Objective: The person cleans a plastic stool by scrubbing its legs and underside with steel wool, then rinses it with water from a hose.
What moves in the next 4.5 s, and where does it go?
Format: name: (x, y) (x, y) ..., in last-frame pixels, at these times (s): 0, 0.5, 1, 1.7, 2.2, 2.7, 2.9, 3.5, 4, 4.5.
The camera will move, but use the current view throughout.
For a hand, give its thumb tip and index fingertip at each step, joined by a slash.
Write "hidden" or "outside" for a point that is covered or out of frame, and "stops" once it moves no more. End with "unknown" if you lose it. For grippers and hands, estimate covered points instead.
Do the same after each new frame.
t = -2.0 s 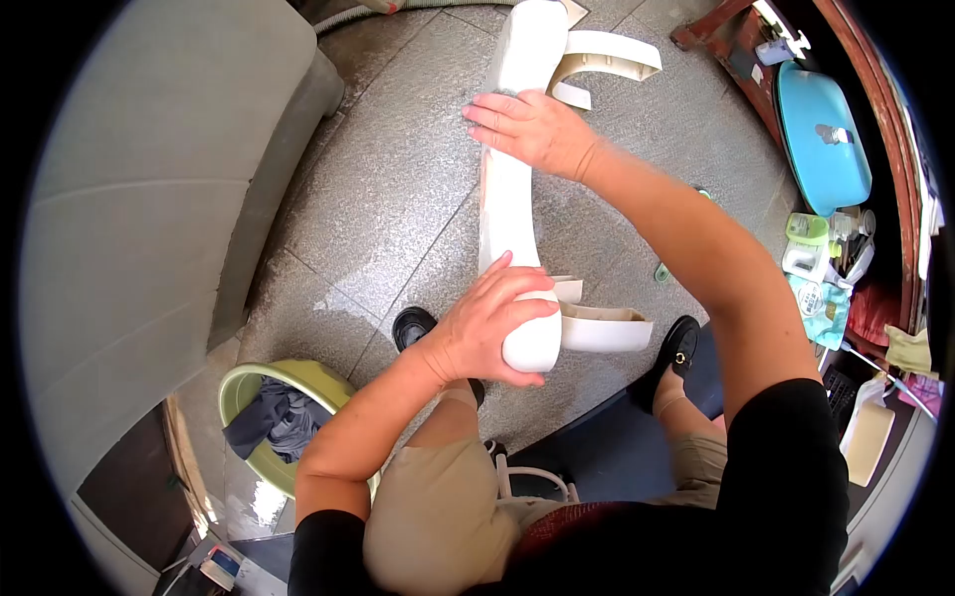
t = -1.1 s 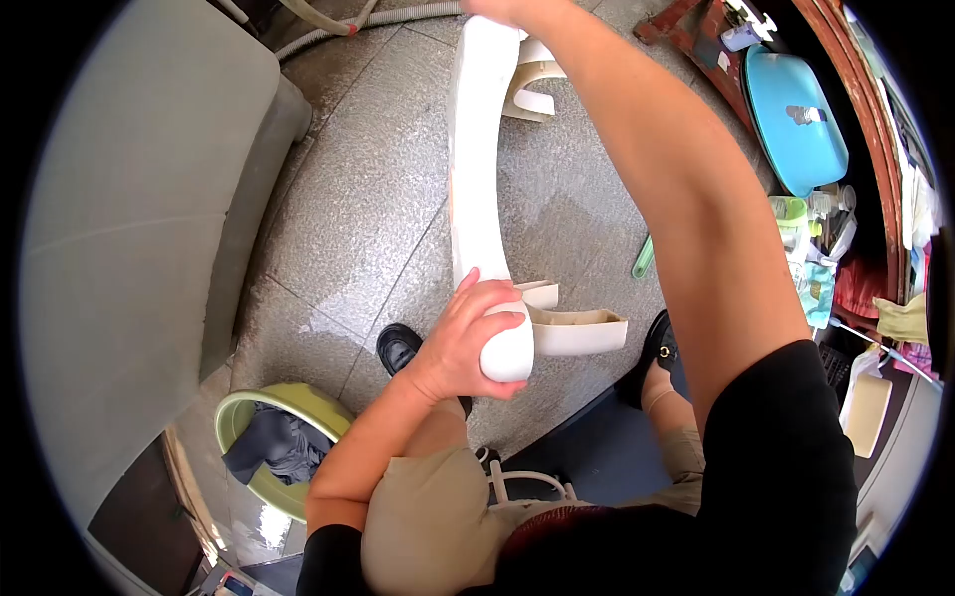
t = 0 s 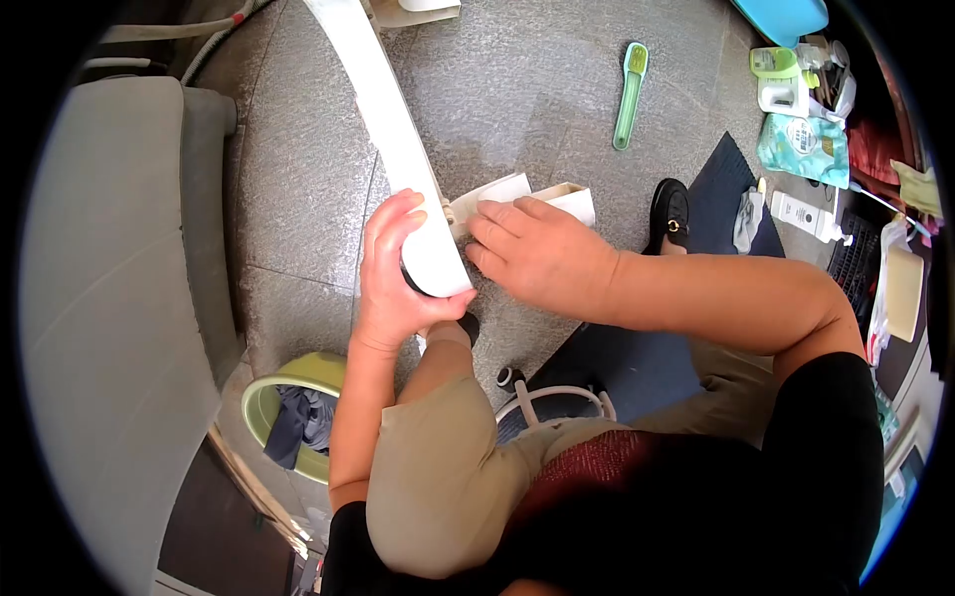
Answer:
white plastic stool: (392, 131) (397, 136) (401, 132) (397, 132) (412, 127) (403, 119) (406, 111) (441, 89) (444, 91) (392, 135)
steel wool scrubber: hidden hidden hidden (493, 212) hidden hidden hidden hidden (481, 194) (563, 188)
left hand: (469, 287)/(419, 213) (474, 284)/(426, 210) (472, 281)/(427, 209) (477, 281)/(423, 210) (492, 269)/(472, 187) (494, 258)/(478, 181) (493, 259)/(474, 180) (500, 260)/(466, 169) (502, 261)/(465, 170) (430, 288)/(380, 228)
right hand: (505, 270)/(488, 249) (492, 257)/(483, 242) (488, 244)/(480, 225) (508, 225)/(491, 186) (494, 241)/(484, 211) (487, 210)/(485, 181) (493, 207)/(491, 174) (489, 202)/(488, 179) (495, 173)/(492, 152) (566, 183)/(572, 140)

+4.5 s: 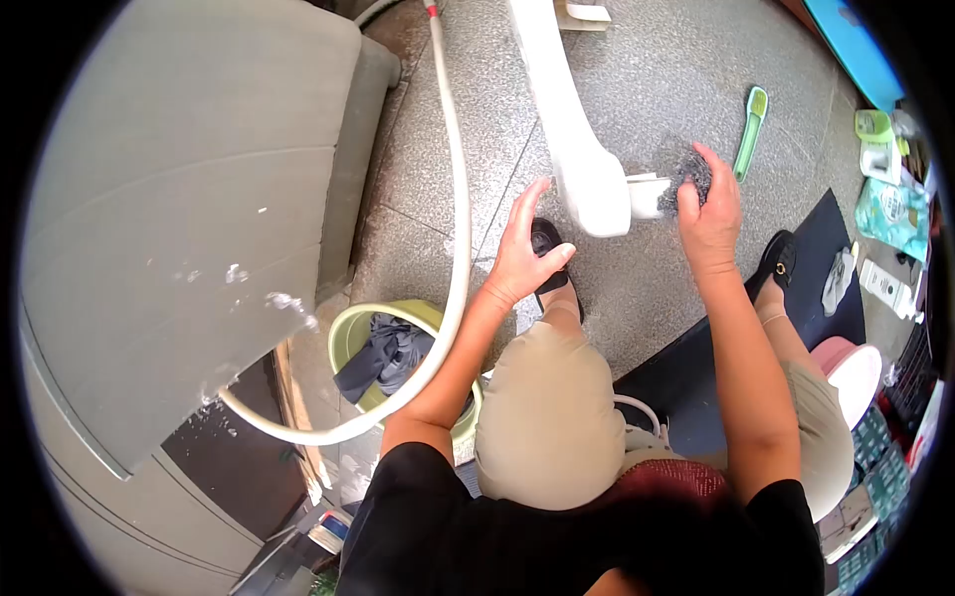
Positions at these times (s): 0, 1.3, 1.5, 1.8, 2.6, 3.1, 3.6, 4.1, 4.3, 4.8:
white plastic stool: (561, 112) (540, 119) (538, 121) (535, 115) (544, 76) (544, 82) (560, 80) (588, 79) (606, 86) (636, 80)
steel wool scrubber: (688, 185) hidden hidden (656, 198) (643, 194) (654, 188) (704, 193) (662, 190) (675, 192) (705, 197)
white water hose with red tape: (460, 186) (209, 369) (137, 294) (180, 98) outside outside outside stops
left hand: (564, 245)/(532, 187) (166, 576)/(162, 560) unknown
right hand: (690, 182)/(699, 147) (689, 210)/(678, 180) (682, 219)/(669, 190) (673, 209)/(658, 176) (650, 195)/(637, 164) (659, 185)/(647, 149) (698, 191)/(707, 161) (658, 187)/(669, 149) (635, 209)/(632, 174) (644, 214)/(635, 192)

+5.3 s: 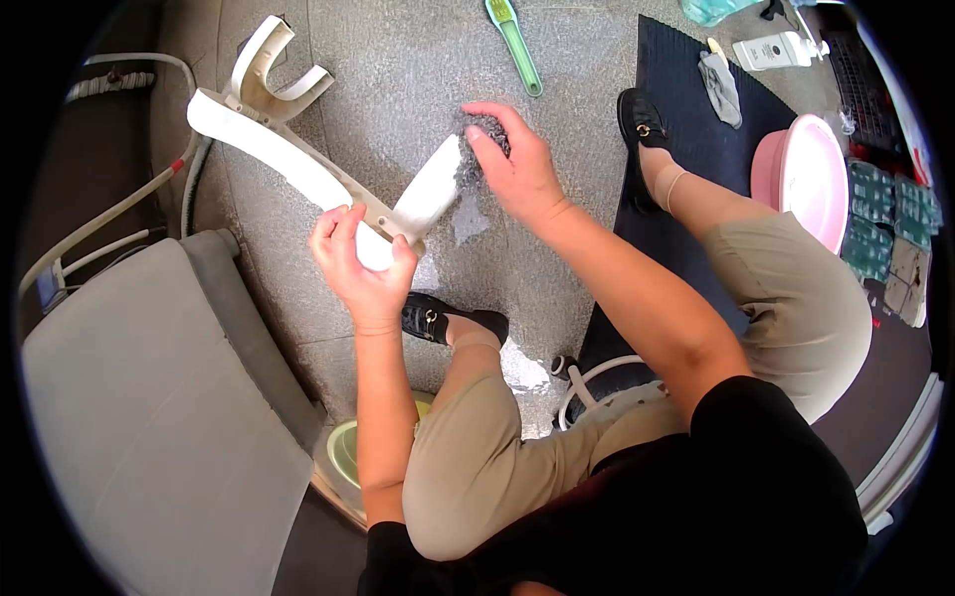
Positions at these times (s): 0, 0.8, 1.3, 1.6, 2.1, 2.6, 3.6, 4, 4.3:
white plastic stool: (286, 156) (284, 169) (283, 172) (284, 170) (283, 180) (281, 180) (304, 218) (325, 207) (333, 199)
steel wool scrubber: (480, 143) (478, 165) (471, 154) (461, 164) (481, 116) (466, 154) (393, 229) (366, 260) (371, 251)
left hand: (397, 242)/(362, 209) (398, 238)/(360, 211) (395, 239)/(358, 212) (397, 235)/(361, 208) (394, 231)/(358, 206) (394, 234)/(354, 208) (331, 315)/(293, 297) (373, 290)/(373, 282) (379, 286)/(375, 278)
right hand: (461, 134)/(461, 111) (468, 157)/(491, 140) (475, 144)/(488, 143) (472, 153)/(492, 149) (486, 126)/(491, 131) (466, 153)/(477, 146) (395, 313)/(380, 307) (375, 268)/(353, 253) (385, 248)/(363, 248)

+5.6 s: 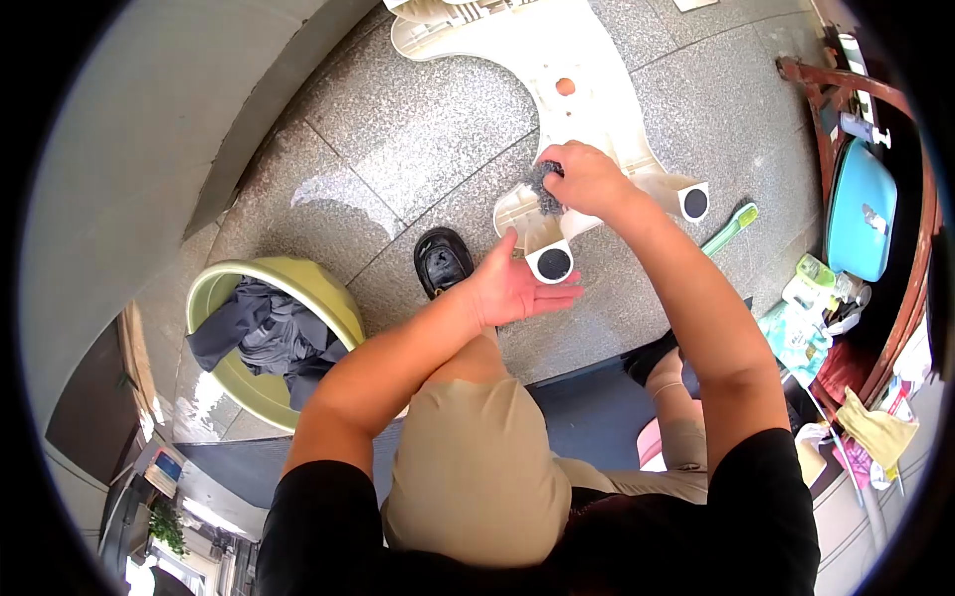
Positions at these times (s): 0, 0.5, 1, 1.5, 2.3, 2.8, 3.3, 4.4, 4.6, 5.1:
steel wool scrubber: (548, 185) (540, 234) (534, 229) (576, 164) (616, 208) (588, 219) (591, 225) (634, 205) (629, 179) (693, 213)
left hand: (517, 226)/(568, 258) (528, 229)/(561, 239) (531, 225)/(558, 237) (525, 213)/(559, 234) (547, 213)/(569, 224) (550, 215)/(566, 223) (549, 215)/(563, 221) (571, 221)/(574, 211) (570, 219)/(574, 200) (598, 215)/(587, 218)
right hand: (553, 178)/(543, 165) (549, 228)/(540, 220) (543, 229)/(543, 210) (587, 166)/(577, 151) (621, 214)/(616, 201) (591, 225)/(596, 208) (591, 241)/(594, 215) (632, 201)/(648, 190) (622, 209)/(639, 186) (679, 218)/(702, 222)

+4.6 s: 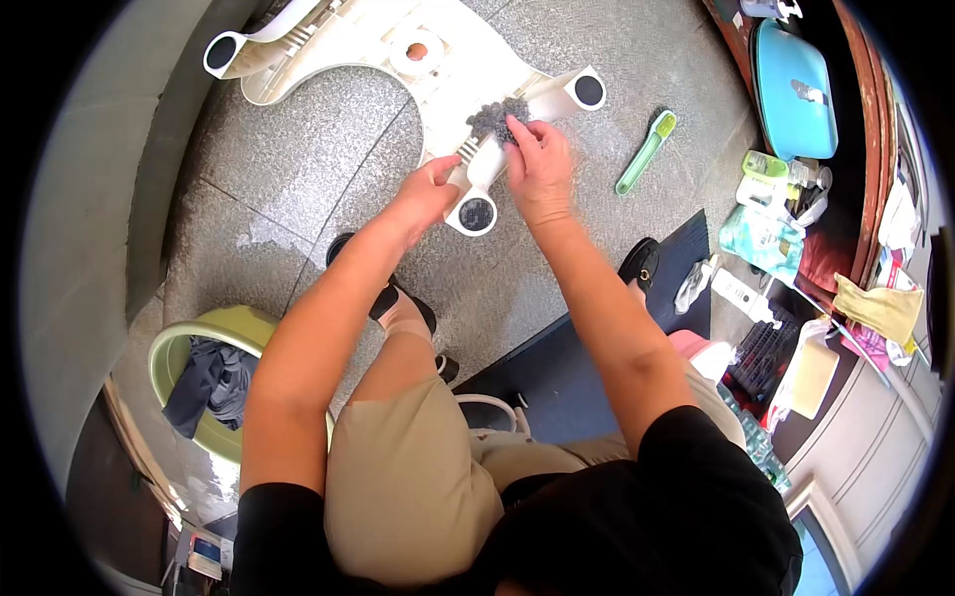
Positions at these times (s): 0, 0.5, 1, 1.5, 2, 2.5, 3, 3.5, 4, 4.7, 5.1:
white plastic stool: (425, 57) (427, 58) (424, 76) (410, 73) (418, 51) (414, 52) (412, 51) (415, 55) (403, 59) stops
steel wool scrubber: (498, 119) (574, 127) (572, 101) (557, 107) (571, 82) (565, 97) (578, 106) (571, 87) (571, 87) (560, 88) (556, 86)
left hand: (456, 182)/(459, 162) (482, 167)/(475, 175) (488, 220)/(489, 212) (524, 237)/(490, 199) (531, 208)/(502, 148) (518, 200)/(497, 146) (518, 203)/(488, 175) (522, 214)/(504, 179) (514, 223)/(498, 190) (517, 220)/(498, 187) (511, 221)/(490, 191)
right hand: (504, 153)/(510, 122) (562, 138)/(585, 131) (566, 107)/(576, 86) (547, 101)/(564, 83) (551, 88)/(573, 76) (548, 93)/(571, 91) (564, 97)/(576, 98) (565, 75)/(584, 57) (556, 77)/(584, 62) (570, 77)/(582, 61) (551, 78)/(581, 59)

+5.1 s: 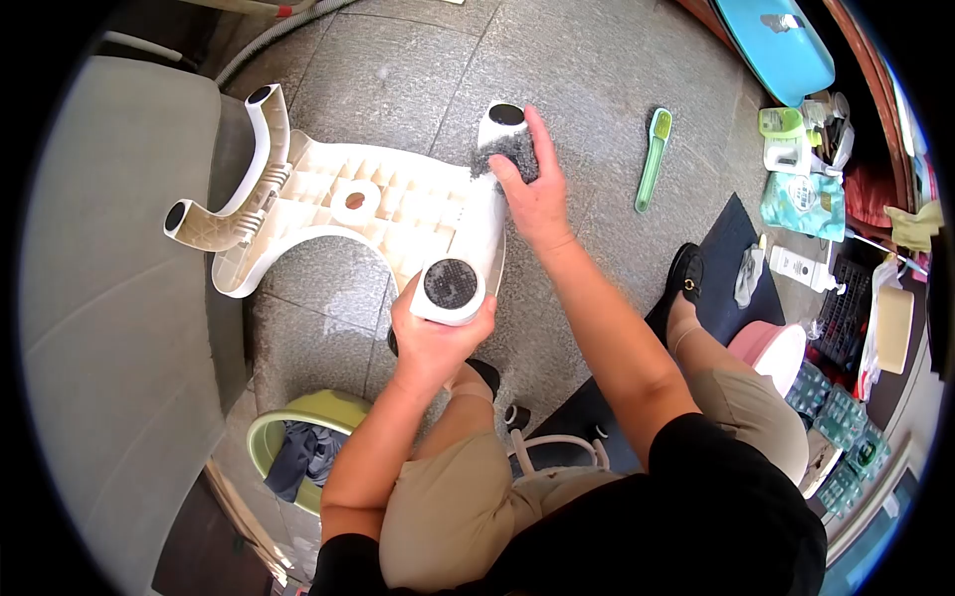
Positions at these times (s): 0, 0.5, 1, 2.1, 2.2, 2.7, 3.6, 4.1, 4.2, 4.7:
white plastic stool: (363, 200) (372, 192) (403, 171) (449, 114) (445, 123) (412, 134) (373, 133) (372, 136) (373, 135) (352, 142)
steel wool scrubber: (509, 155) (493, 217) (554, 153) (436, 304) (448, 294) (468, 255) (390, 301) (390, 289) (388, 264) (393, 238)
left hand: (492, 303)/(467, 283) (492, 277)/(470, 260) (501, 317)/(475, 283) (447, 290)/(417, 223) (447, 298)/(427, 224) (463, 305)/(419, 247) (442, 303)/(389, 261) (432, 292)/(385, 253) (430, 289)/(385, 249) (422, 299)/(373, 260)
right hand: (499, 152)/(523, 116) (487, 209)/(506, 172) (546, 97)/(512, 110) (422, 310)/(402, 233) (430, 302)/(413, 235) (454, 248)/(438, 220) (396, 309)/(380, 274) (388, 300)/(386, 282) (381, 282)/(387, 257) (380, 249)/(387, 226)

